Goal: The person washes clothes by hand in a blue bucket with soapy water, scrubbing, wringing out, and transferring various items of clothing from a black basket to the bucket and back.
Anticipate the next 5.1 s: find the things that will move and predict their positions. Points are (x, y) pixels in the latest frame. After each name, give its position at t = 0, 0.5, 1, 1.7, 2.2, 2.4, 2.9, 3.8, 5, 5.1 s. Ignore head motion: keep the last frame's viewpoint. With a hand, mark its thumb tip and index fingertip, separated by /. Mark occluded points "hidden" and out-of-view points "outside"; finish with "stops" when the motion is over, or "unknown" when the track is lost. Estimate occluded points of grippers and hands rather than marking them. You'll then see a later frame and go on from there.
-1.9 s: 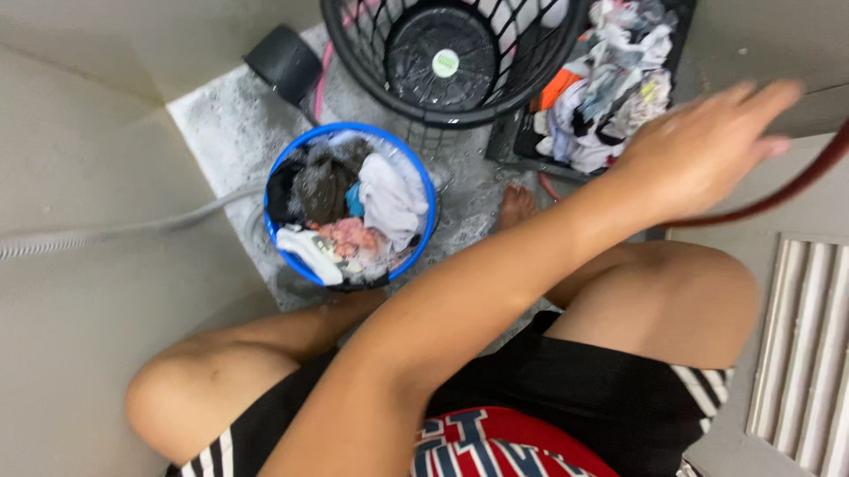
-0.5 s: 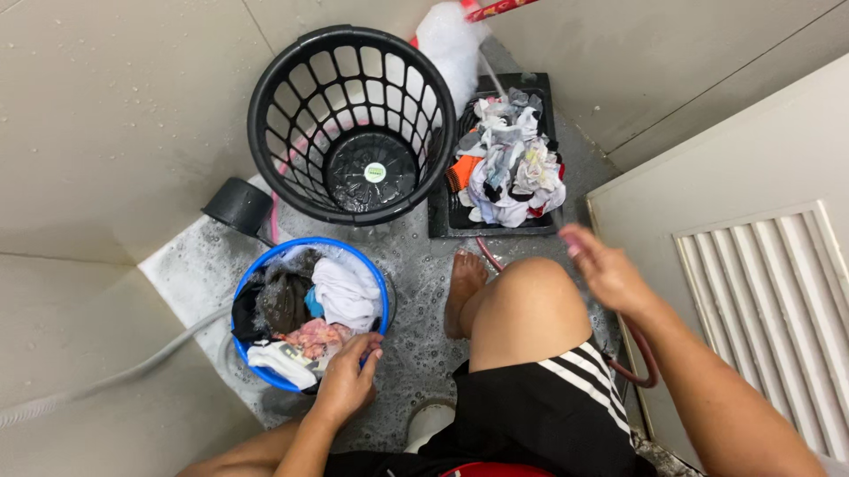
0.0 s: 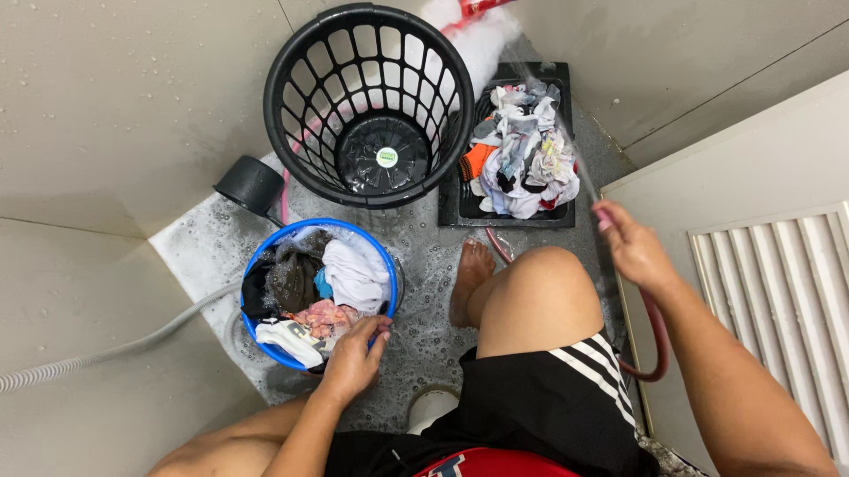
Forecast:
pink water hose: (659, 338) (644, 359) (643, 361) (673, 339) (673, 318) (682, 320) (682, 337) (662, 330) (492, 268) (489, 270)
left hand: (385, 336)/(385, 322) (387, 333)/(387, 321) (388, 335)/(389, 322) (389, 334)/(390, 320) (391, 332)/(392, 319) (391, 333)/(393, 319) (391, 332)/(393, 319) (397, 328)/(398, 314) (364, 152)/(362, 143) (342, 152)/(344, 147)
right hand: (598, 224)/(594, 206) (575, 240)/(567, 227) (572, 245)/(564, 228) (590, 201)/(581, 182) (607, 190)/(606, 172) (598, 197)/(588, 185) (605, 187)/(599, 169) (574, 191)/(564, 179) (401, 197)/(383, 187) (394, 200)/(373, 187)

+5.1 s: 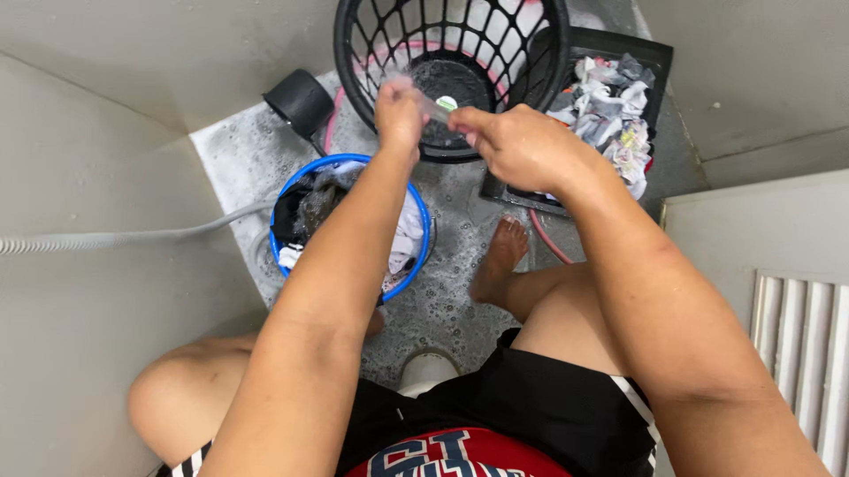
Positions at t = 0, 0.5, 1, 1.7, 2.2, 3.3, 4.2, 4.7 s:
pink water hose: (548, 241) (635, 239) (548, 236) (545, 239) (548, 239) (545, 238) (556, 234) (548, 245)
black laundry basket: (450, 60) (450, 60) (450, 60) (447, 63) (441, 59) (433, 57) (430, 63) (443, 72)
left hand: (410, 88)/(413, 84) (326, 95)/(329, 97) (398, 143)/(394, 111) (439, 164)/(429, 153) (431, 151)/(417, 139) (424, 151)/(412, 138) (423, 148)/(411, 136) (421, 149)/(413, 122)
right hand: (470, 142)/(450, 124) (432, 157)/(403, 135) (572, 89)/(561, 78) (562, 115)/(550, 103) (612, 122)/(600, 119) (682, 116)/(676, 117) (574, 181)/(565, 185) (511, 183)/(496, 173)

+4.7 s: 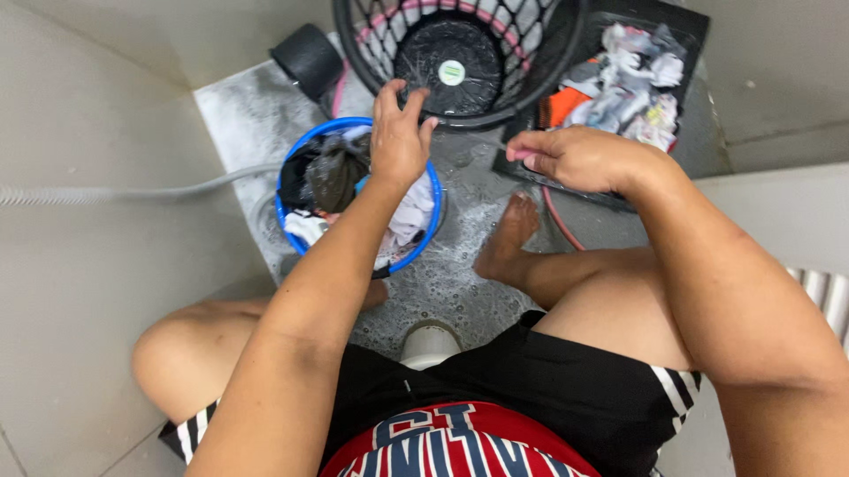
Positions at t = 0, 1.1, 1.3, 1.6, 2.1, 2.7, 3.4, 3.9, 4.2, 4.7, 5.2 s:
pink water hose: (561, 225) (528, 215) (540, 213) (544, 213) (551, 209) (556, 207) (557, 199) (545, 184) (302, 174) (374, 333) (377, 360)
black laundry basket: (458, 40) (462, 40) (462, 40) (467, 41) (463, 63) (591, 29) (499, 36) (482, 50) stops
left hand: (431, 123)/(423, 94) (337, 111)/(330, 116) (392, 92)/(368, 82) (410, 98)/(378, 83) (483, 104)/(477, 58) (484, 87)/(498, 46) (434, 97)/(407, 70) (380, 212)/(379, 204) (329, 163)/(338, 161) (332, 232)/(342, 230) (313, 262)/(314, 254)
right hand: (525, 160)/(509, 149) (484, 93)/(469, 80) (508, 95)/(492, 84) (535, 89)/(523, 77) (554, 75)/(544, 52) (575, 95)/(538, 68) (494, 84)/(490, 59) (361, 202)/(355, 193) (320, 175)/(302, 161) (306, 177)/(305, 156) (336, 222)/(325, 202)

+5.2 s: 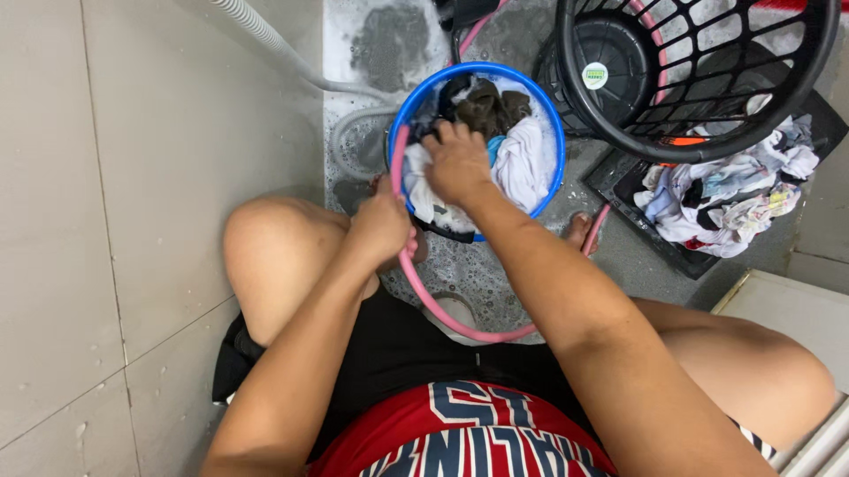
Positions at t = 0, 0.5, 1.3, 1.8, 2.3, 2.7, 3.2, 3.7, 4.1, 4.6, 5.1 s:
pink water hose: (458, 326) (466, 299) (497, 289) stops
white garment: (521, 162) (521, 162) (521, 162) (522, 163) (522, 164) (522, 165) (529, 151) (523, 150) (523, 160) (560, 140) (535, 127)
left hand: (402, 199)/(400, 190) (414, 145)/(409, 141) (420, 136)/(413, 127) (447, 158)/(454, 145) (436, 165)/(460, 122) (411, 191)/(440, 124) (432, 164)/(450, 117) (437, 159)/(437, 133) (443, 160)/(448, 124) (521, 146)/(519, 91) (500, 108)/(491, 42)
right hand: (429, 168)/(424, 142) (465, 187)/(454, 168) (468, 188)/(471, 135) (461, 177)/(461, 144) (500, 163)/(507, 125) (520, 169)/(525, 133) (522, 184)/(523, 149) (494, 197)/(494, 167) (492, 197)/(501, 175) (602, 149)/(613, 119) (593, 132)/(619, 111)

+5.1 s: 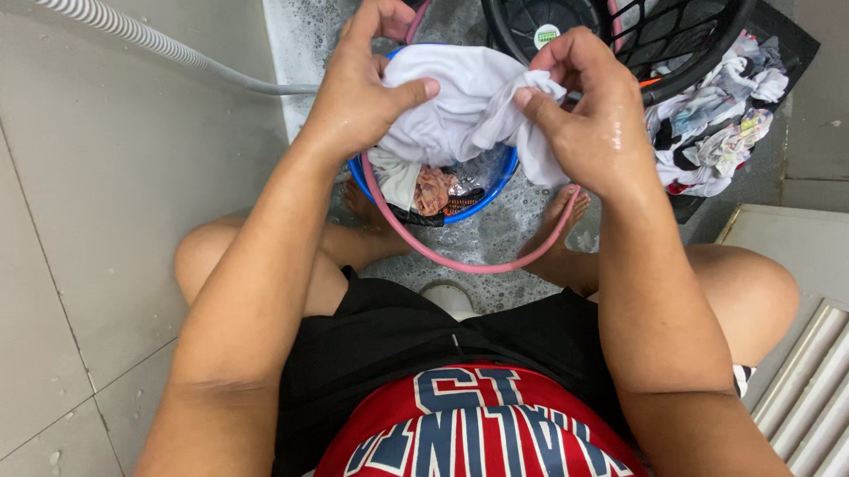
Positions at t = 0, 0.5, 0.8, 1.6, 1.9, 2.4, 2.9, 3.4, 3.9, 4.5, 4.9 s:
white garment: (462, 106) (451, 130) (439, 152) (498, 105) (489, 109) (447, 155) (439, 163) (470, 96) (564, 77) (452, 142) (438, 171)
left hand: (431, 93)/(408, 28) (444, 167)/(457, 118) (432, 172)/(443, 135) (445, 121)/(431, 81) (441, 83)/(427, 42) (434, 175)/(434, 151) (428, 173)/(429, 161) (456, 85)/(456, 42) (499, 49)/outside (439, 187)/(445, 161) (433, 188)/(437, 168)
right hand: (524, 102)/(544, 76) (453, 172)/(465, 155) (451, 185)/(459, 168) (515, 32)/(531, 53) (536, 103)/(575, 58) (455, 155)/(470, 138) (454, 155)/(458, 143) (477, 84)/(489, 53) (682, 42)/(700, 2) (457, 171)/(466, 150) (450, 189)/(456, 170)

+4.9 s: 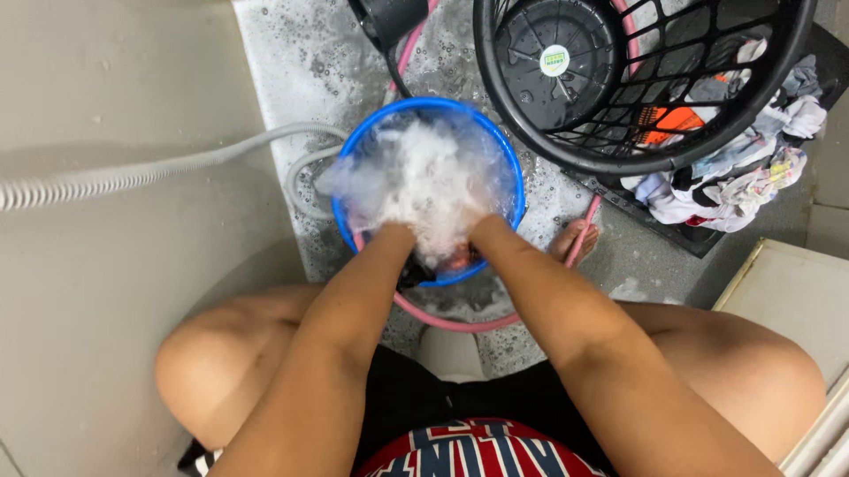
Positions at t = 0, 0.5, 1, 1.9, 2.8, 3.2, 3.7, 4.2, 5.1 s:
white garment: (435, 192) (493, 173) (522, 136) (476, 184) (484, 243) (621, 77) (558, 45) stops
pink patterned garment: (443, 272) (443, 272) (443, 272) (443, 272) (443, 272) (443, 272) (444, 239) (454, 237) (438, 180)
left hand: (430, 219)/(433, 194) (490, 237)/(489, 187) (454, 207)/(419, 178) (425, 222)/(481, 193) (537, 362)/(532, 364) (463, 229)/(466, 185) (432, 231)/(428, 212) (465, 190)/(451, 184) (419, 192)/(407, 149)
right hand: (449, 213)/(455, 190) (456, 217)/(462, 170) (570, 262)/(580, 188) (491, 275)/(552, 219) (483, 264)/(473, 261) (718, 130)/(719, 89) (470, 206)/(471, 167) (450, 235)/(443, 178) (463, 219)/(456, 184)

